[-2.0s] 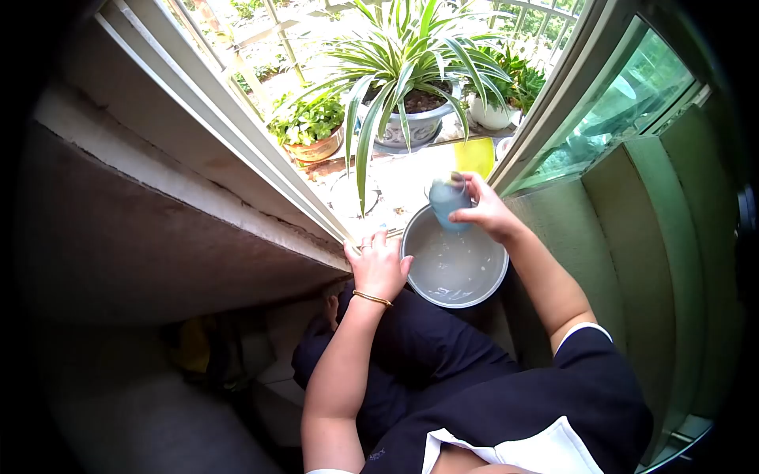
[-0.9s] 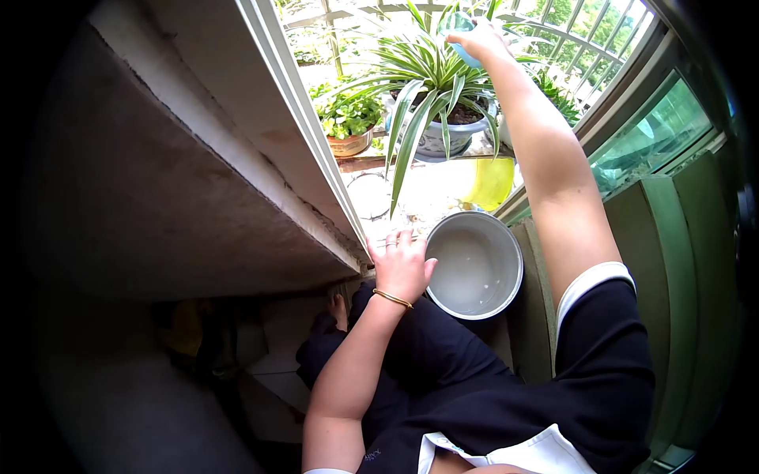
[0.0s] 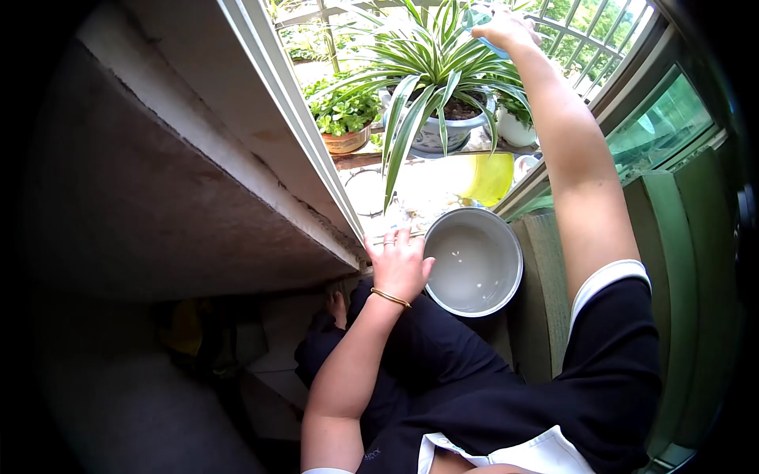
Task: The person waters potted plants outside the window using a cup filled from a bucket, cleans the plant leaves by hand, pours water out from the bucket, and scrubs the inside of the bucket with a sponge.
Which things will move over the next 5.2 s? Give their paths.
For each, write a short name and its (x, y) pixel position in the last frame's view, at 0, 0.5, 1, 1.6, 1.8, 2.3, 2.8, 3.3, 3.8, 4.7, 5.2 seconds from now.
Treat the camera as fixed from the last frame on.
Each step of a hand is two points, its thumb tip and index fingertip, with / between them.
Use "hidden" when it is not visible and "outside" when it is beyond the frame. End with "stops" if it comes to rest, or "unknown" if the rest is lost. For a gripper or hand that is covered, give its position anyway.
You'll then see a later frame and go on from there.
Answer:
translucent blue plastic cup: (487, 32) (446, 12) (461, 24) (472, 12) (490, 36) (482, 258) (474, 265) stops
left hand: (427, 262)/(420, 240) (429, 260)/(420, 239) (431, 263)/(422, 242) (427, 262)/(416, 240) (427, 262)/(415, 240) (409, 218)/(403, 192) (406, 206)/(408, 212) (401, 219)/(400, 214) (399, 223)/(402, 217) (407, 222)/(402, 212) (409, 224)/(406, 218)
right hand: (471, 27)/(492, 5) (432, 13)/outside (454, 16)/outside (474, 20)/outside (487, 58)/(495, 16) (481, 280)/(476, 247) (476, 285)/(472, 257) (478, 287)/(473, 260) (457, 271)/(459, 240) (408, 173)/(413, 194) (437, 203)/(431, 211)

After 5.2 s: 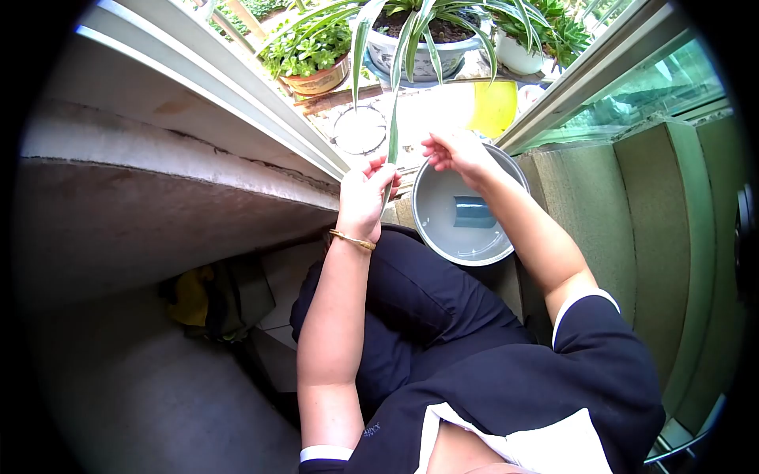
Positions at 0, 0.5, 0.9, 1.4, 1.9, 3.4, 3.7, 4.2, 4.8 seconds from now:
translucent blue plastic cup: (474, 212) (474, 212) (474, 212) (474, 212) (474, 212) (468, 200) (453, 189) (456, 191) (467, 11)
left hand: (391, 166)/(389, 159) (403, 171)/(403, 163) (406, 176)/(412, 157) (384, 178)/(393, 142) (381, 179)/(380, 141) (378, 166)/(340, 144) (382, 165)/(350, 143) (385, 166)/(359, 141) (387, 169)/(364, 144)
right hand: (426, 138)/(420, 147) (463, 175)/(463, 172) (443, 160)/(409, 136) (439, 144)/(402, 118) (442, 153)/(411, 120) (468, 216)/(470, 180) (450, 208)/(454, 171) (449, 202)/(452, 158) (444, 10)/outside

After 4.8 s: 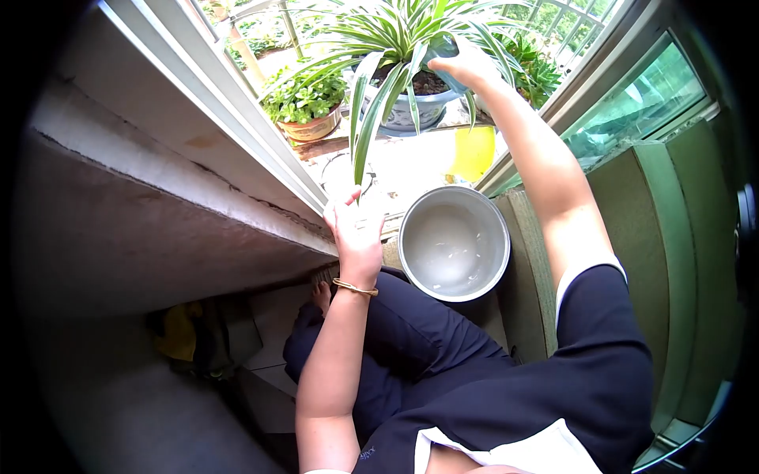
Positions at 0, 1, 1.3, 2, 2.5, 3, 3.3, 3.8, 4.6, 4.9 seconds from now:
translucent blue plastic cup: (449, 65) (450, 92) (424, 33) (461, 170) (457, 227) (452, 225) (448, 255) (439, 147) (285, 22) (290, 21)
left hand: (378, 214)/(357, 191) (382, 215)/(363, 194) (385, 212)/(368, 197) (397, 240)/(383, 239) (404, 247)/(393, 249) (404, 229)/(395, 235) stops
right hand: (429, 65)/(453, 39) (431, 81)/(448, 70) (390, 26)/(418, 17) (448, 173)/(470, 139) (455, 245)/(462, 210) (450, 235)/(434, 232) (465, 266)/(436, 250) (440, 165)/(431, 99) (281, 6)/outside (290, 11)/(295, 5)

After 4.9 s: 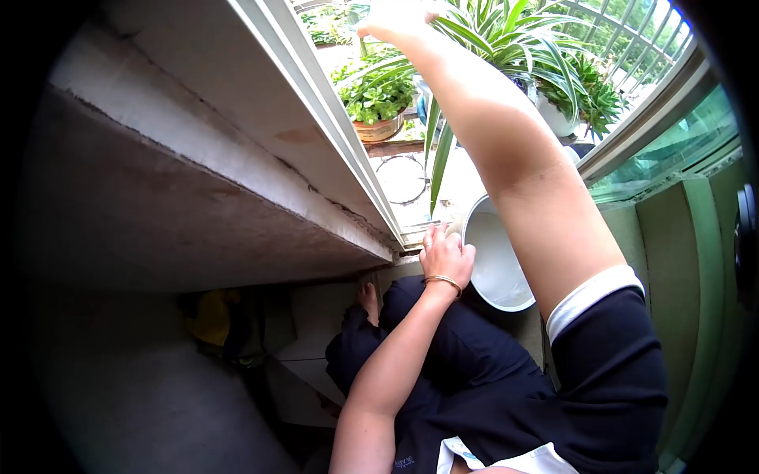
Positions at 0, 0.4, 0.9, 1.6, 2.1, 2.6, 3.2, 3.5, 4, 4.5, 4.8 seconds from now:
translucent blue plastic cup: (364, 18) (369, 18) (380, 19) (358, 30) (367, 25) (455, 1) outside (534, 46) (523, 181) (502, 270) (502, 263)
round grey metal bucket: (506, 251) (507, 251) (505, 250) (504, 251) (503, 250) (499, 253) (502, 254) (504, 254) (508, 254) (516, 260) (524, 261)
left hand: (464, 246)/(456, 248) (464, 248)/(457, 251) (463, 246)/(457, 250) (464, 247)/(457, 251) (464, 247)/(457, 250) (463, 246)/(455, 249) (464, 249)/(458, 248) (464, 249)/(458, 249) (467, 250)/(457, 253) (470, 256)/(463, 257) (476, 258)/(466, 262)
right hand: (361, 7)/(365, 1) (354, 19)/(363, 4) (364, 9)/outside (351, 29)/(344, 12) (361, 9)/(356, 1) outside outside outside (514, 206)/(521, 162) (492, 273)/(512, 253) (494, 260)/(515, 248)

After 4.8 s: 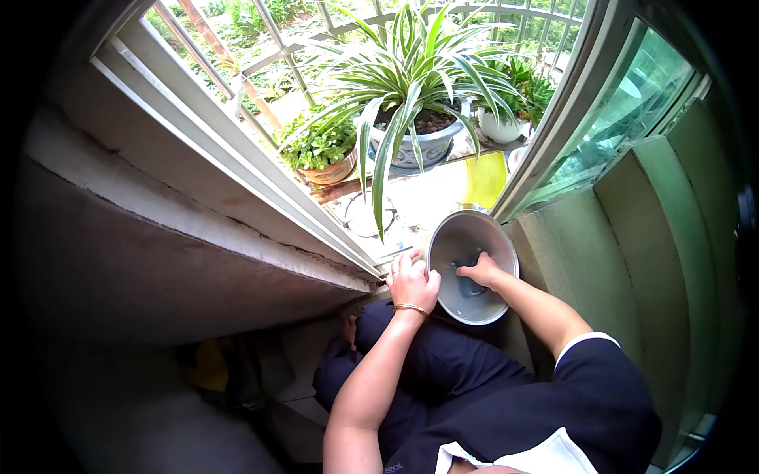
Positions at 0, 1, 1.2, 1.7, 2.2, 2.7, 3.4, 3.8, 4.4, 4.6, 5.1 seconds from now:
translucent blue plastic cup: (468, 275) (452, 163) (426, 91) hidden hidden hidden hidden hidden hidden hidden hidden
right hand: (458, 273)/(480, 258) (450, 170)/(456, 133) (416, 88)/(434, 66) unknown

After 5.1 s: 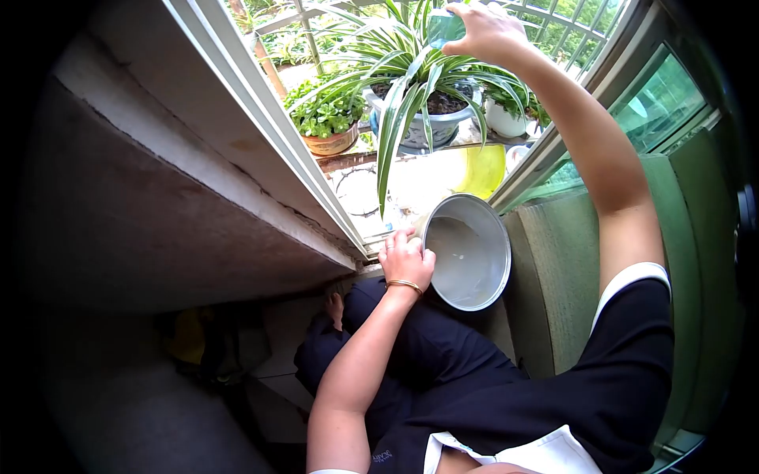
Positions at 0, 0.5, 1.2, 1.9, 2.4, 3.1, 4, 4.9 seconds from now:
translucent blue plastic cup: hidden (457, 35) (457, 276) (463, 252) (490, 164) (524, 54) (512, 50) (483, 201)

